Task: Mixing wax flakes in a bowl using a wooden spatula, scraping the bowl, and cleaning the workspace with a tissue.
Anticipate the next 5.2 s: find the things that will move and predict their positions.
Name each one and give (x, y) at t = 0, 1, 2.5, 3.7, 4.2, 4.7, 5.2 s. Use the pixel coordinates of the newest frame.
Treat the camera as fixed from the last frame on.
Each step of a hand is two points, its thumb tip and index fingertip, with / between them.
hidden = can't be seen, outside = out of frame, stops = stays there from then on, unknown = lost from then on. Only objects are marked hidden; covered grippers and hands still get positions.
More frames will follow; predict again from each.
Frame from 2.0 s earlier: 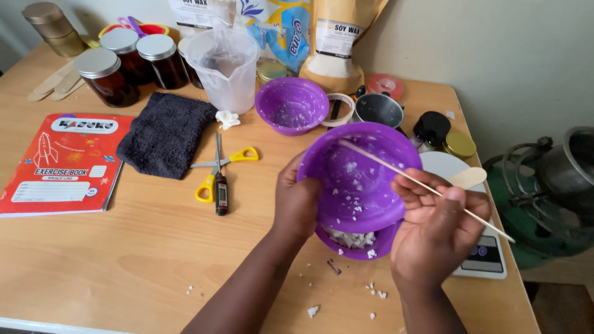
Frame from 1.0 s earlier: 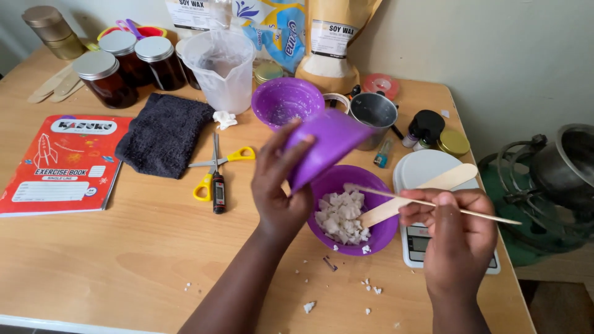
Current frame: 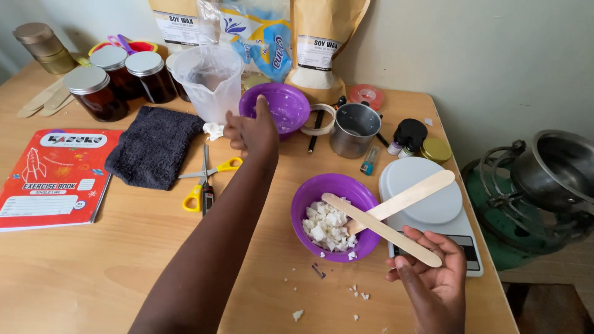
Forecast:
purple bowl of wax flakes: (335, 217) (333, 220) (330, 193) (334, 207) (335, 200) (329, 172) (323, 162)
wooden spatula: (381, 230) (367, 228) (367, 228) (366, 225) (373, 218) (364, 180) (356, 168)
wooden spatula: (402, 200) (402, 200) (402, 200) (386, 200) (398, 188) (382, 149) (371, 138)
white tissue: (213, 130) (213, 130) (345, 228) (404, 198) (484, 259) (454, 300) (399, 282)
left hand: (258, 100)/(232, 114) (289, 206)/(301, 201) (335, 222)/(333, 208) (336, 247)/(321, 165) (328, 248)/(308, 164) (345, 209)/(286, 147) (286, 167)/(283, 157)
right hand: (401, 262)/(425, 236) (391, 225)/(380, 223) (368, 251)/(371, 224) (411, 193)/(409, 174) (480, 253)/(480, 231) (444, 296)/(436, 277) (392, 289)/(395, 275)

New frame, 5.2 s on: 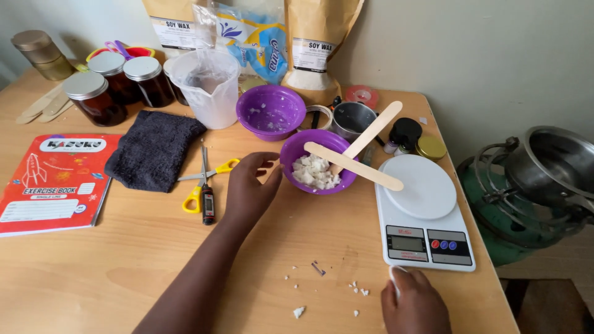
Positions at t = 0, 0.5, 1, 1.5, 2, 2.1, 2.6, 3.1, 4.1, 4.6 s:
white tissue: (394, 276) (343, 261) (358, 333) (312, 276) (258, 333) (275, 291) (300, 315) (296, 274) (289, 208) (300, 260)
left hand: (281, 167)/(278, 158) (289, 172)/(283, 153) (302, 186)/(285, 155) (304, 190)/(283, 155) (303, 185)/(284, 156) (301, 185)/(284, 157) (276, 166)/(274, 157) (276, 168)/(276, 159) (253, 152)/(260, 151) (254, 155)/(263, 157)
right hand: (389, 285)/(391, 271) (344, 260)/(337, 239) outside (325, 290)/(310, 286) outside/(264, 330) (282, 311)/(273, 304) (318, 313)/(299, 311) outside (298, 215)/(290, 208) (306, 249)/(296, 261)

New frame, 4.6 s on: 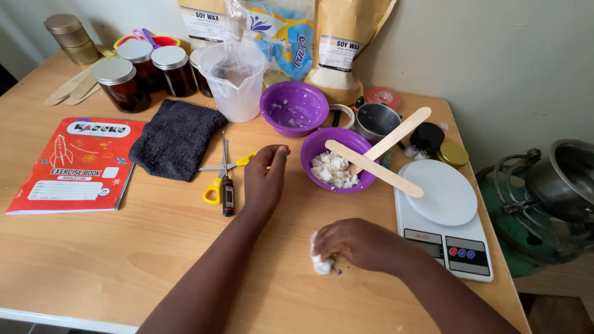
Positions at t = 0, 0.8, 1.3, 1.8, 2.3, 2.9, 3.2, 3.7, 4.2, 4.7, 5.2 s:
white tissue: (321, 257) (362, 234) (336, 230) (349, 223) (341, 224) (357, 224) (351, 225) (346, 229) (362, 214) (359, 209) (339, 218)
left hand: (283, 150)/(290, 152) (283, 150)/(291, 152) (285, 150)/(292, 153) (325, 188)/(324, 189) (345, 218)/(339, 220) (343, 216)/(335, 210) (362, 248)/(354, 211) (340, 207)/(337, 201) (335, 208)/(337, 203) (334, 217)/(337, 219) (298, 217)/(308, 222)
right hand: (328, 247)/(317, 258) (371, 241)/(364, 232) (347, 243)/(339, 230) (355, 222)/(353, 209) (345, 230)/(344, 224) (375, 219)/(377, 206) (363, 224)/(372, 206) (379, 225)/(370, 223) (379, 224)/(370, 209) (378, 226)/(358, 216) (355, 233)/(328, 227)

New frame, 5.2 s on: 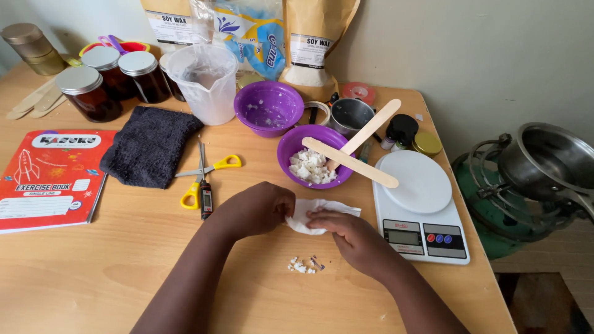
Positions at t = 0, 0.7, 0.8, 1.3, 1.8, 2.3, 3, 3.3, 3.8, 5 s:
white tissue: (317, 213) (303, 259) (299, 272) (277, 268) (305, 255) (331, 248) (272, 271) (311, 284) (295, 279) (117, 238)
left hand: (276, 216)/(287, 220) (270, 244)/(280, 246) (268, 245)/(278, 246) (258, 217)/(269, 229) (262, 199)/(274, 207) (259, 193)/(272, 202) (254, 191)/(267, 198) (254, 190)/(267, 196) (321, 297)/(318, 281) (110, 248)/(119, 242)
right hand: (334, 228)/(307, 224) (308, 293)/(309, 256) (320, 291)/(303, 258) (291, 282)/(267, 270) (302, 239)/(292, 236) (333, 236)/(342, 227) (289, 278)/(275, 280) (325, 292)/(315, 292) (316, 297)/(319, 301) (296, 300)/(289, 277)

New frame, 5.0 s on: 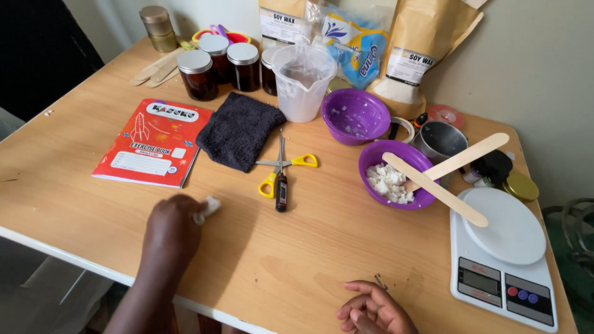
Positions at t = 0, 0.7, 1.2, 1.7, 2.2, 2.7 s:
white tissue: (208, 209) (191, 181) (193, 187) stops
left hand: (195, 215)/(202, 211) (225, 196)/(213, 187) (371, 304)/(366, 256) (365, 289)/(359, 243) unknown
right hand: (353, 312)/(347, 287) (349, 315)/(341, 309) (372, 318)/(385, 279) (362, 325)/(384, 278) outside/(428, 272) outside/(479, 289)

